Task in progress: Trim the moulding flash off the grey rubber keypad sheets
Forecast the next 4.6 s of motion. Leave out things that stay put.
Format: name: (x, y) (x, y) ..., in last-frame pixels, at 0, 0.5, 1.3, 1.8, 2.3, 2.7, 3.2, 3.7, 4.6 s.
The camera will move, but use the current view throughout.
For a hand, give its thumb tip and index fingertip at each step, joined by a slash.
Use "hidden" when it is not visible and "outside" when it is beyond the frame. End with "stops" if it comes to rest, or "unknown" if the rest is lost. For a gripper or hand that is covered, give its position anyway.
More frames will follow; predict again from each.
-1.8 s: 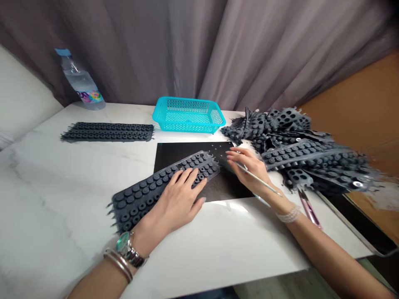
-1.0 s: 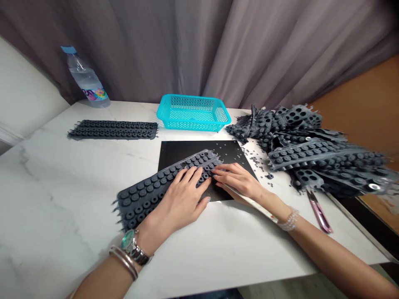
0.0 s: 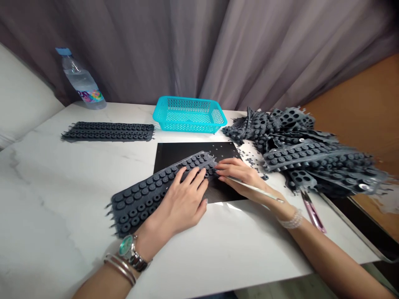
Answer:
slim white trimming tool: (252, 189) (250, 196) (253, 181) (251, 203) (251, 202) (246, 203) (240, 201) (259, 175) (238, 197)
right hand: (223, 177)/(217, 175) (220, 181)/(213, 177) (227, 164)/(221, 162) (220, 182)/(214, 177) (221, 184)/(216, 180) (220, 185)/(214, 182) (219, 182)/(212, 179) (235, 161)/(233, 157) (215, 179)/(209, 176)

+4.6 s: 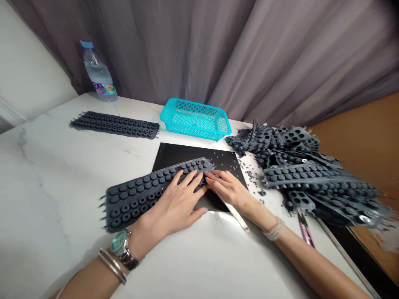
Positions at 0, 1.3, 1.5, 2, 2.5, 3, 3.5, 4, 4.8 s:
grey rubber keypad sheet: (160, 190) (160, 190) (160, 190) (160, 189) (160, 190) (159, 190) (160, 189) (162, 191) (167, 186)
slim white trimming tool: (232, 208) (241, 201) (238, 201) (244, 185) (249, 208) (245, 209) (253, 190) (273, 170) (212, 160)
left hand: (207, 208)/(208, 186) (213, 197)/(211, 178) (213, 197)/(211, 179) (212, 197)/(212, 177) (213, 200)/(213, 182) (213, 199)/(212, 181) (212, 200)/(214, 181) (215, 210)/(227, 203) (140, 175)/(138, 180)
right hand: (211, 187)/(205, 183) (217, 183)/(211, 179) (216, 183)/(210, 177) (226, 168)/(222, 164) (220, 188)/(216, 183) (219, 188)/(214, 182) (236, 172)/(231, 166) (266, 156)/(260, 158) (205, 159)/(209, 158)

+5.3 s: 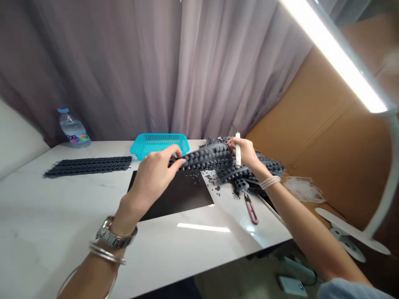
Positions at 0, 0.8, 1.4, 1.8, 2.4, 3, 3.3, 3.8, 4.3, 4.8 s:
grey rubber keypad sheet: (201, 158) (159, 195) (158, 195) (157, 196) stops
slim white trimming tool: (238, 150) (200, 182) (217, 194) (216, 215) (209, 215) (221, 190) (209, 198) (213, 213) (210, 212) (211, 209)
left hand: (183, 159)/(181, 158) (131, 181)/(130, 175) (192, 206)/(192, 193) (193, 207)/(193, 194) (193, 208)/(192, 196) (192, 208)/(192, 193) (193, 208)/(191, 196) stops
right hand: (231, 148)/(233, 150) (191, 176)/(200, 178) (200, 186)/(197, 182) (199, 199)/(193, 196) (197, 200)/(193, 196) (210, 181)/(203, 176) (193, 188)/(188, 185) (195, 200)/(188, 199) (193, 198)/(185, 194) (193, 201)/(190, 190)

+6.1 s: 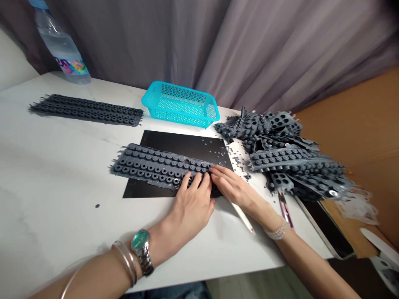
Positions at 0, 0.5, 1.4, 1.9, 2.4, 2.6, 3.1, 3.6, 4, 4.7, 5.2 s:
slim white trimming tool: (238, 211) (243, 212) (240, 212) (239, 211) (254, 188) (248, 203) (239, 208) (234, 208) (262, 180) (232, 202) (231, 204)
right hand: (217, 185)/(208, 181) (218, 186)/(212, 183) (217, 189)/(211, 184) (217, 188)/(210, 184) (233, 168)/(231, 164) (220, 179)/(215, 173) (210, 184)/(206, 179) (215, 181)/(208, 175) (249, 166)/(234, 158) (212, 181)/(204, 172) (211, 181)/(203, 173)

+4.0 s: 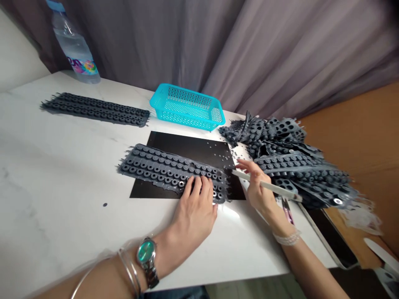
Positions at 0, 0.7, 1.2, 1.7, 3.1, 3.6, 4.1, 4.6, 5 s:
grey rubber keypad sheet: (173, 171) (171, 171) (172, 171) (172, 172) (173, 172) (172, 172) (175, 173) (180, 175) (180, 166)
slim white trimming tool: (267, 185) (237, 206) (236, 208) (254, 184) (232, 178) (263, 177) (260, 175) (232, 185) (253, 200)
left hand: (215, 202)/(211, 180) (216, 201)/(211, 181) (216, 202)/(211, 181) (216, 201)/(211, 180) (217, 202)/(210, 181) (216, 201)/(212, 181) (175, 155)/(169, 150) (137, 159)/(133, 156) (141, 129)/(144, 122)
right hand: (255, 171)/(239, 162) (217, 185)/(209, 175) (216, 184)/(208, 176) (237, 165)/(233, 162) (216, 164)/(215, 169) (248, 158)/(245, 163) (245, 159)/(247, 165) (225, 169)/(225, 173) (228, 188)/(231, 195)

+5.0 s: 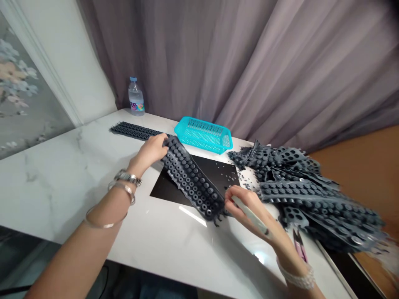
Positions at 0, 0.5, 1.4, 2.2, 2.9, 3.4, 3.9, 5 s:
slim white trimming tool: (251, 215) (257, 198) (250, 210) (237, 234) (228, 244) (240, 228) (236, 241) (229, 242)
left hand: (166, 147)/(169, 142) (210, 195)/(211, 195) (209, 221)/(213, 208) (205, 224)/(201, 201) (205, 226)/(200, 204) (206, 224)/(203, 200) (205, 223)/(202, 201) (203, 224)/(200, 203)
right hand: (229, 201)/(231, 207) (243, 179)/(243, 168) (230, 188)/(225, 179) (211, 209)/(204, 203) (208, 213)/(202, 205) (218, 203)/(213, 193) (213, 214)/(206, 212) (212, 214)/(203, 207)

